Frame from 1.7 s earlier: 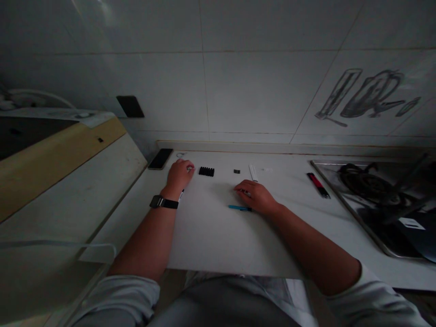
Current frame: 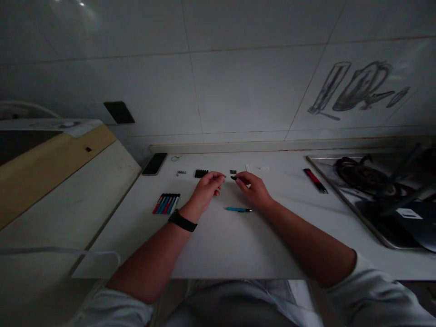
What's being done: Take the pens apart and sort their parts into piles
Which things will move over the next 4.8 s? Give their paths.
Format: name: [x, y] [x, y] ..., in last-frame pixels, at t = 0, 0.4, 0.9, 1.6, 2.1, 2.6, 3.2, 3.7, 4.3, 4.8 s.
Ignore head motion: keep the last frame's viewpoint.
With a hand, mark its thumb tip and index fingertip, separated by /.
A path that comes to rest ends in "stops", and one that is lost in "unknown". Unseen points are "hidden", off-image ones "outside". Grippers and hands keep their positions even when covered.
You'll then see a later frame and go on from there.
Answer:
left hand: [225, 178]/[222, 177] [226, 179]/[223, 178] [228, 183]/[225, 181] [227, 184]/[225, 183] [226, 183]/[224, 182] [226, 183]/[224, 182] [227, 183]/[224, 182] [225, 181]/[224, 179] [275, 150]/[275, 148] [227, 188]/[228, 181]

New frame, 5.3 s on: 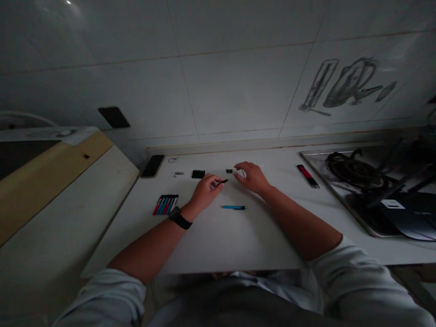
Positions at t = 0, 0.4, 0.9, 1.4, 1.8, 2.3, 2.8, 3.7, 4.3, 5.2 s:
thin pen refill: hidden hidden hidden hidden hidden hidden hidden [243, 191] [229, 183] [227, 187]
right hand: [235, 174]/[233, 169] [236, 170]/[233, 169] [237, 173]/[234, 173] [230, 178]/[228, 180] [228, 183]/[225, 183] [234, 175]/[233, 173] [253, 175]/[250, 175] [247, 187]/[246, 190] [236, 181]/[233, 184] [231, 186]/[229, 188]

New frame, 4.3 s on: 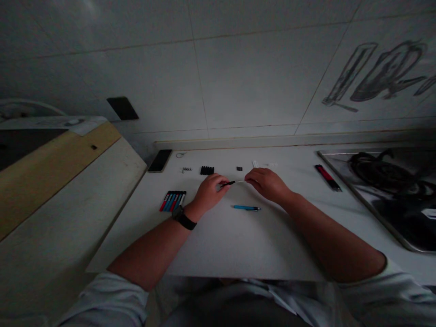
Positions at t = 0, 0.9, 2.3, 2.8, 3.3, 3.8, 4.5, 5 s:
blue pen barrel: [247, 208] [247, 208] [242, 195] [252, 172] [246, 181] [254, 171] [244, 182] [241, 184]
black pen grip section: [230, 183] [231, 186] [226, 179] [226, 178] [228, 181] [224, 176] [226, 182] [227, 185]
left hand: [228, 186]/[228, 184] [230, 189]/[230, 187] [226, 182]/[226, 180] [225, 181]/[225, 179] [226, 183]/[227, 181] [223, 179]/[223, 177] [229, 184]/[229, 184] [230, 183]/[229, 189]
right hand: [248, 180]/[245, 182] [243, 185]/[240, 187] [241, 200]/[240, 199] [251, 174]/[249, 173] [246, 182]/[243, 180] [254, 172]/[251, 171] [245, 183]/[243, 181] [243, 185]/[241, 184]

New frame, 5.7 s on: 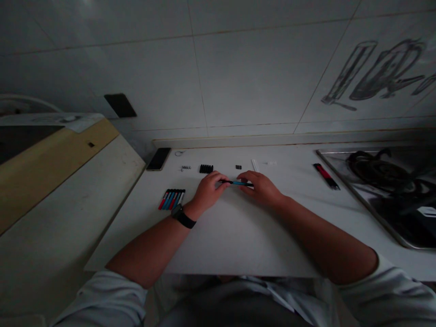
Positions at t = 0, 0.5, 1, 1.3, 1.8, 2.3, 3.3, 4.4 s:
blue pen barrel: [242, 183] [241, 183] [235, 167] [234, 167] [236, 169] [242, 173] [241, 173] [247, 175]
black pen grip section: [227, 182] [227, 182] [218, 172] [217, 172] [219, 174] [227, 177] [226, 178] [241, 189]
left hand: [228, 184]/[229, 182] [229, 184]/[229, 183] [219, 173]/[218, 172] [220, 173]/[218, 172] [221, 175]/[220, 174] [224, 176]/[222, 171] [222, 174]/[225, 178] [234, 190]/[234, 187]
right hand: [240, 186]/[237, 181] [240, 185]/[239, 186] [249, 170]/[251, 164] [248, 173]/[247, 166] [248, 174]/[248, 164] [249, 174]/[245, 171] [251, 172]/[247, 170] [252, 167]/[253, 162]

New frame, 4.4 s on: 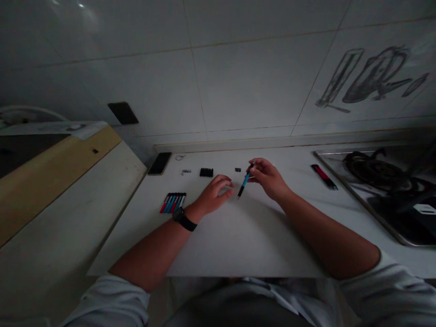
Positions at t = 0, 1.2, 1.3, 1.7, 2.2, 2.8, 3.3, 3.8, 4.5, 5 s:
blue pen barrel: [247, 177] [265, 168] [267, 167] [323, 148] [316, 170] stops
black pen grip section: [240, 191] [262, 183] [264, 181] [314, 161] [324, 183] stops
silver pen tip: [238, 198] [257, 189] [259, 187] [303, 168] [324, 189] hidden hidden hidden hidden hidden
left hand: [234, 192]/[234, 189] [235, 193]/[236, 192] [235, 193]/[236, 192] [234, 193]/[236, 192] [234, 193]/[236, 192] [235, 195]/[237, 193] [235, 194]/[237, 193] [235, 195]/[236, 194] [234, 197]/[236, 193] [237, 204]/[237, 193]
right hand: [251, 169]/[251, 164] [265, 158]/[269, 155] [267, 156]/[272, 153] [326, 137]/[330, 132] [310, 164]/[308, 161] [311, 165]/[312, 164] [317, 168]/[314, 166] [317, 168]/[314, 165] [287, 153]/[281, 148] [243, 194]/[240, 193]

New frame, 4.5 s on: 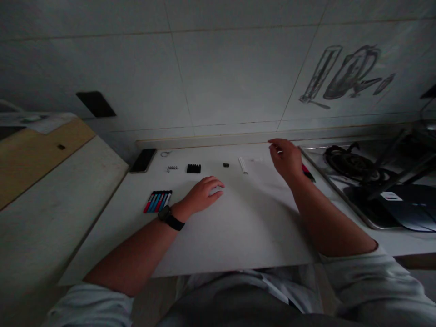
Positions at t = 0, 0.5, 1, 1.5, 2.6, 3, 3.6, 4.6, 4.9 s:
white pen barrel: [166, 200] [166, 200] [166, 200] [166, 200] [201, 199] [223, 188] [226, 167] [230, 179] [229, 178]
small white pen plunger: hidden hidden hidden hidden hidden hidden hidden [265, 156] [247, 160]
left hand: [222, 192]/[224, 189] [225, 199]/[225, 189] [177, 184]/[176, 179] [175, 191]/[173, 181] [195, 201]/[196, 200] [218, 191]/[218, 189] [227, 164]/[223, 166] [233, 179]/[230, 178] [231, 178]/[230, 176]
right hand: [272, 148]/[267, 143] [231, 190]/[228, 189] [232, 190]/[227, 189] [232, 190]/[228, 189] [231, 190]/[228, 189] [228, 191]/[226, 190] [248, 160]/[245, 158] [267, 154]/[267, 154] [246, 161]/[248, 161]

